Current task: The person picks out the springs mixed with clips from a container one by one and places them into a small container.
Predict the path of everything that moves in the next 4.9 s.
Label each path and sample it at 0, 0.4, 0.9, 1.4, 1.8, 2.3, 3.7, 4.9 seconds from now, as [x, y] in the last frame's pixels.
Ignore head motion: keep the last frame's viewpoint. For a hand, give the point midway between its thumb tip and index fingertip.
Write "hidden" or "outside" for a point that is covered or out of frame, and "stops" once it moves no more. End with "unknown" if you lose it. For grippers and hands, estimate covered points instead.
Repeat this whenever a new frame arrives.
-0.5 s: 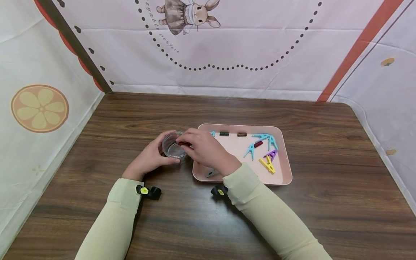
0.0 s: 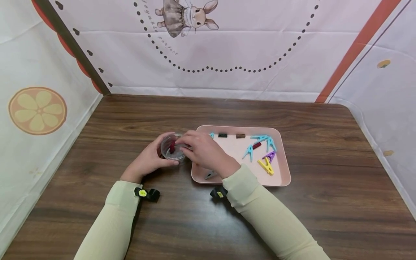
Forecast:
right hand: [175, 147] [178, 146] [184, 144] [193, 142] [201, 141] [208, 140] [229, 137] [246, 137]

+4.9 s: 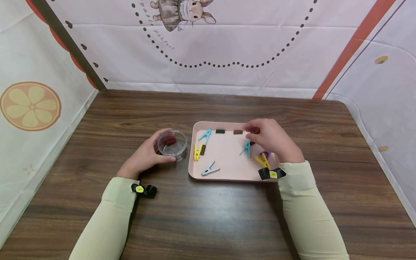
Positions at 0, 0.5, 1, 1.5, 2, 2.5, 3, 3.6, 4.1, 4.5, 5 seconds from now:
red coil spring: [252, 143] [253, 142] [254, 140] [254, 139] [254, 138] [254, 138] [255, 132] [252, 131] [249, 134] [245, 132] [238, 129]
right hand: [243, 133] [248, 141] [251, 145] [253, 145] [254, 145] [251, 145] [250, 138] [244, 135] [241, 137] [237, 136] [230, 133]

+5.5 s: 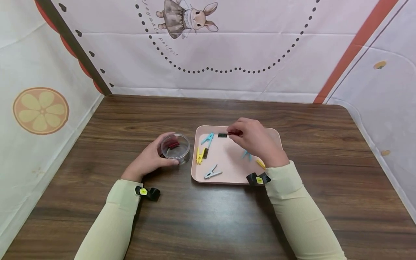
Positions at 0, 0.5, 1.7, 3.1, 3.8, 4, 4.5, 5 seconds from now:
red coil spring: [234, 133] [223, 133] [195, 135] [173, 145] stops
right hand: [226, 135] [215, 135] [188, 138] [173, 144] [176, 144] [177, 144] [184, 144] [190, 145]

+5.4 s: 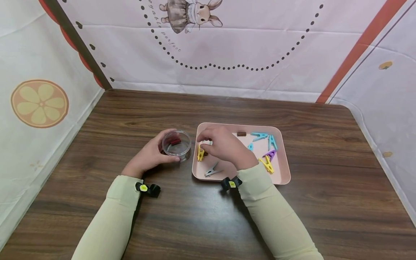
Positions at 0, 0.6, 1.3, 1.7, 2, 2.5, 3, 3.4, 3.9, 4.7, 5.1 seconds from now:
brown coil spring: [205, 153] [205, 153] [206, 151] [206, 151] [206, 151] [207, 152] [209, 153] [209, 153] [210, 152] [211, 147] [211, 144]
right hand: [196, 145] [201, 148] [203, 154] [203, 154] [204, 153] [207, 154] [208, 154] [208, 158] [207, 159] [206, 151] [204, 149]

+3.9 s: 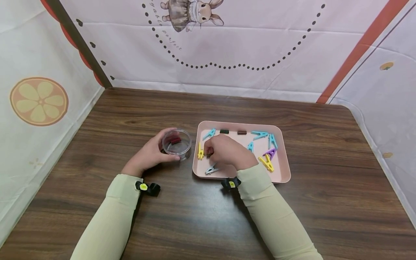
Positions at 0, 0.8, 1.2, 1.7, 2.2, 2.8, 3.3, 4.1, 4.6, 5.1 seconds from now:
brown coil spring: [210, 152] [211, 146] [211, 143] [210, 140] [210, 139] [207, 137] [203, 138] [198, 137] [195, 137] [191, 138]
right hand: [207, 158] [206, 150] [205, 148] [205, 144] [203, 141] [199, 139] [196, 139] [191, 138] [187, 138] [184, 139]

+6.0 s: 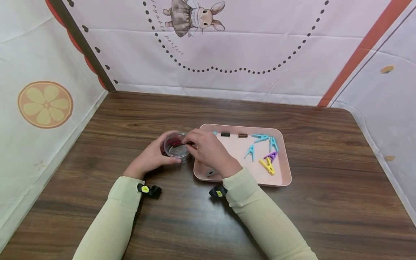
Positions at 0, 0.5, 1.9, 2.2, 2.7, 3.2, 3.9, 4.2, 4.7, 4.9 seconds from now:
brown coil spring: [188, 143] [189, 144] [175, 151] stops
right hand: [182, 145] [182, 145] [183, 140] [186, 137] [199, 132] [208, 127] [215, 127] [216, 128] [216, 132] [217, 133]

